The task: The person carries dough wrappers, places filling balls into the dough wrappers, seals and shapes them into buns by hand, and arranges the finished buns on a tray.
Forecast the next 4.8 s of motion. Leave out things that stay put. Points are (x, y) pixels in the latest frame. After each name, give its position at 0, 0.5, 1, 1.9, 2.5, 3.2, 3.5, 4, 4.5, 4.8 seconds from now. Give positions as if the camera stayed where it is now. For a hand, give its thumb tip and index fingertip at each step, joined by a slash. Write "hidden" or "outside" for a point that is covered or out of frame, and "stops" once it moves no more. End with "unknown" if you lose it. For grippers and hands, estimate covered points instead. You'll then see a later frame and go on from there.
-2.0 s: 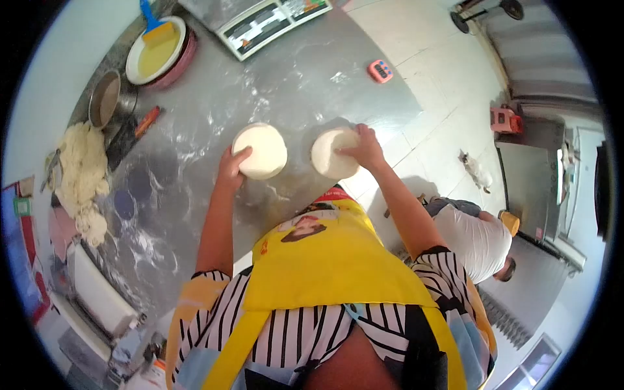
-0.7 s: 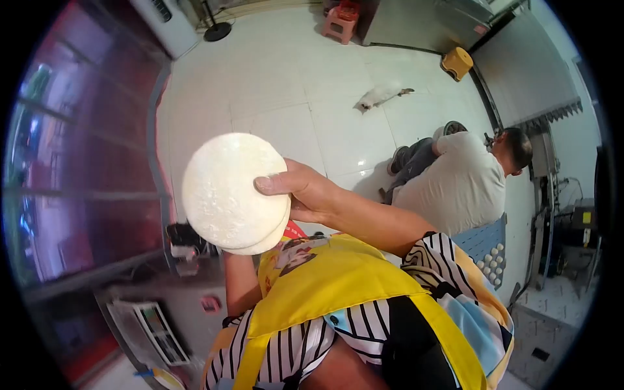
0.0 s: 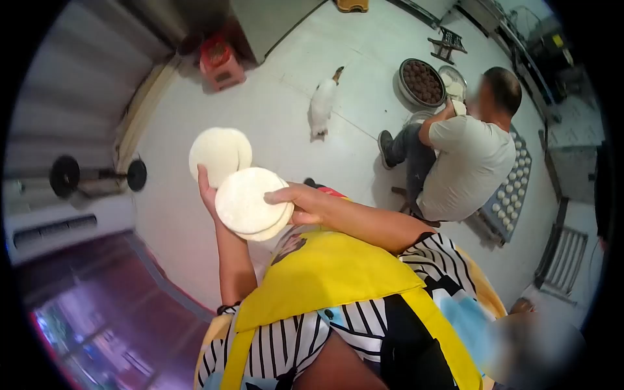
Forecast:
stack of round dough wrappers: (220, 155) (195, 84) (268, 7) outside outside (425, 53) (426, 134) stops
stack of round dough wrappers: (253, 203) (321, 90) (360, 85) (394, 75) (442, 87) (453, 90) stops
left hand: (201, 165)/(227, 150) (186, 36)/(200, 38) outside outside outside (470, 24)/(473, 31) (461, 18)/(461, 24) (445, 9)/(445, 13) (406, 13)/(404, 21) (340, 17)/(330, 29)
right hand: (268, 197)/(255, 193) (320, 30)/(321, 34) (357, 13)/(359, 19) (416, 18)/(415, 23) (471, 47)/(473, 58) (467, 38)/(466, 43) (465, 91)/(455, 94) (443, 31)/(436, 32) (364, 7)/(364, 11) (361, 8)/(352, 13)

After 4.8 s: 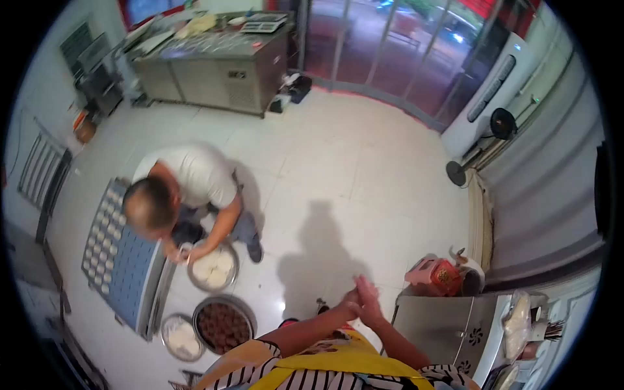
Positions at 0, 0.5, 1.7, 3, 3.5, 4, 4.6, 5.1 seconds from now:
pink digital timer: hidden (275, 18) (256, 24) (359, 86) (401, 269) outside outside (140, 378)
left hand: (366, 293)/(367, 285) (369, 103)/(362, 97) (260, 45)/(251, 38) (351, 110)/(349, 111) (390, 259)/(388, 287) outside outside outside
right hand: (352, 300)/(363, 277) (403, 80)/(392, 79) (287, 43)/(286, 45) (325, 116)/(341, 123) (372, 298)/(390, 281) outside (161, 386)/outside (146, 359)/(145, 364)

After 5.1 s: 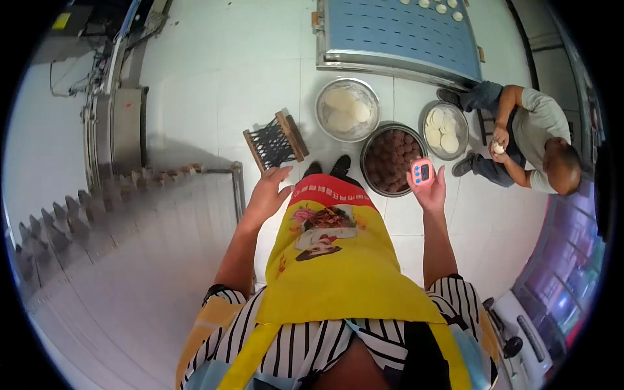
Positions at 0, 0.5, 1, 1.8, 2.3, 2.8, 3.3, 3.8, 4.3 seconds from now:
pink digital timer: (422, 174) (437, 160) (405, 179) (358, 206) (358, 215) (357, 218) hidden hidden hidden
small wooden folding stool: (276, 142) (267, 130) (363, 131) (330, 151) (319, 150) (309, 149) (306, 142) stops
floured metal bowl: (347, 109) (347, 109) (347, 109) (347, 109) (347, 109) (347, 109) (363, 116) (361, 118) (364, 113)
left hand: (292, 189)/(291, 170) (274, 156)/(277, 150) (227, 100)/(223, 102) (313, 155)/(308, 156) (297, 145)/(298, 148) (311, 158)/(302, 153) (334, 118)/(336, 115) (338, 102)/(330, 100) (350, 91)/(345, 87)
right hand: (443, 167)/(425, 158) (463, 160)/(449, 145) (428, 187)/(424, 171) (370, 213)/(368, 205) (367, 224)/(363, 220) (293, 200)/(290, 201) (388, 219)/(388, 218) (357, 134)/(356, 134) (376, 126)/(377, 128)

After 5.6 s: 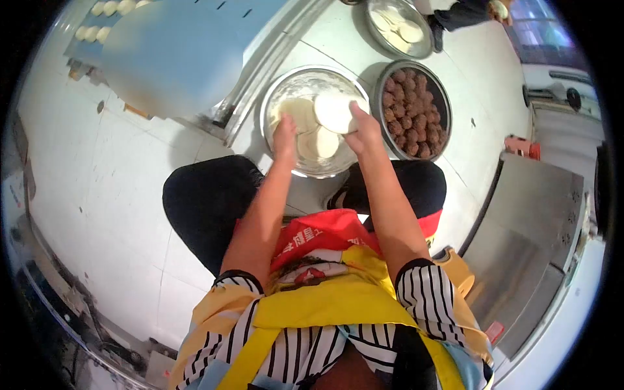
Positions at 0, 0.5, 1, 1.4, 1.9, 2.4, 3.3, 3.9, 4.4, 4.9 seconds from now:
single round dough wrapper: (337, 111) (337, 101) (354, 103) (384, 111) (354, 160) (352, 198) (352, 188) (355, 189) (351, 177) (352, 180)
brown filling ball: hidden hidden (408, 141) (442, 120) (359, 159) (356, 197) (354, 183) (354, 185) (351, 176) (349, 180)
left hand: (284, 111)/(290, 116) (310, 90)/(329, 85) (316, 91)/(348, 79) (366, 95)/(382, 96) (366, 169)/(360, 132) (362, 199)/(362, 170) (363, 184)/(349, 161) (360, 182)/(349, 160) (352, 176)/(348, 155) (355, 173)/(349, 158)
right hand: (352, 101)/(342, 101) (410, 96)/(413, 95) (407, 145)/(417, 138) (440, 125)/(439, 111) (373, 175)/(374, 146) (371, 165)/(370, 161) (370, 174)/(371, 170) (371, 180)/(372, 177) (368, 176)/(369, 169) (367, 177)/(367, 172)

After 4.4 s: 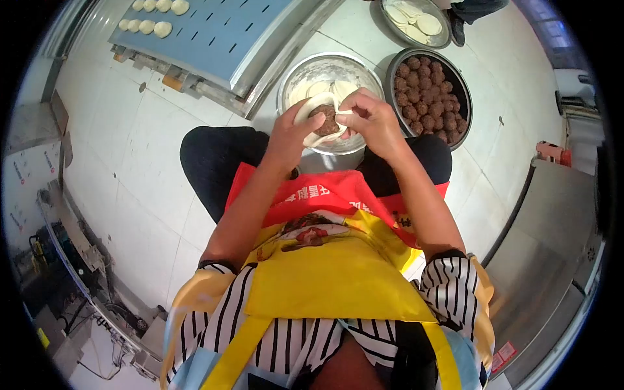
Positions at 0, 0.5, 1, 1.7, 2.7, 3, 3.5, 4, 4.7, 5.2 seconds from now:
single round dough wrapper: (324, 120) (328, 126) (328, 124) (328, 124) (317, 124) (318, 126) (321, 125) (314, 138) (313, 135) (324, 123)
left hand: (322, 116)/(324, 104) (329, 117)/(329, 110) (329, 119)/(331, 106) (327, 120)/(327, 108) (288, 101)/(319, 99) (293, 97)/(326, 102) (295, 92)/(331, 96) (306, 91)/(330, 112) (306, 92)/(326, 112) (316, 91)/(340, 107)
right hand: (340, 120)/(341, 114) (341, 122)/(341, 117) (341, 120)/(346, 114) (335, 123)/(342, 120) (323, 125)/(328, 122) (323, 122)/(327, 118) (327, 116)/(331, 114) (316, 137)/(318, 129) (312, 137)/(311, 116) (303, 135)/(319, 96)

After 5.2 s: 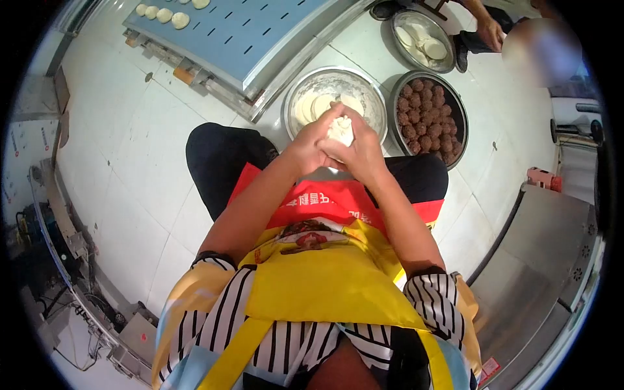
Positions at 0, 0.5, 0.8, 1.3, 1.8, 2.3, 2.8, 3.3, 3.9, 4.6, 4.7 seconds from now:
single round dough wrapper: (339, 133) (345, 123) (339, 123) (331, 122) (330, 129) (328, 127) (326, 120) (323, 121) (321, 122) (316, 113) (309, 115)
left hand: (336, 102)/(353, 120) (330, 85)/(350, 96) (325, 86)/(345, 94) (315, 86)/(339, 95) (318, 91)/(334, 95) (316, 90)/(331, 98) (309, 93)/(327, 96) (302, 97)/(323, 99) (300, 94)/(323, 100) (300, 100)/(323, 95) (283, 96)/(305, 82)
right hand: (321, 141)/(338, 107) (331, 106)/(332, 95) (323, 108)/(328, 93) (307, 119)/(314, 95) (307, 118)/(306, 100) (309, 117)/(310, 110) (307, 111)/(309, 102) (303, 111)/(309, 97) (299, 123)/(307, 94) (327, 104)/(336, 97) (326, 109)/(332, 100)

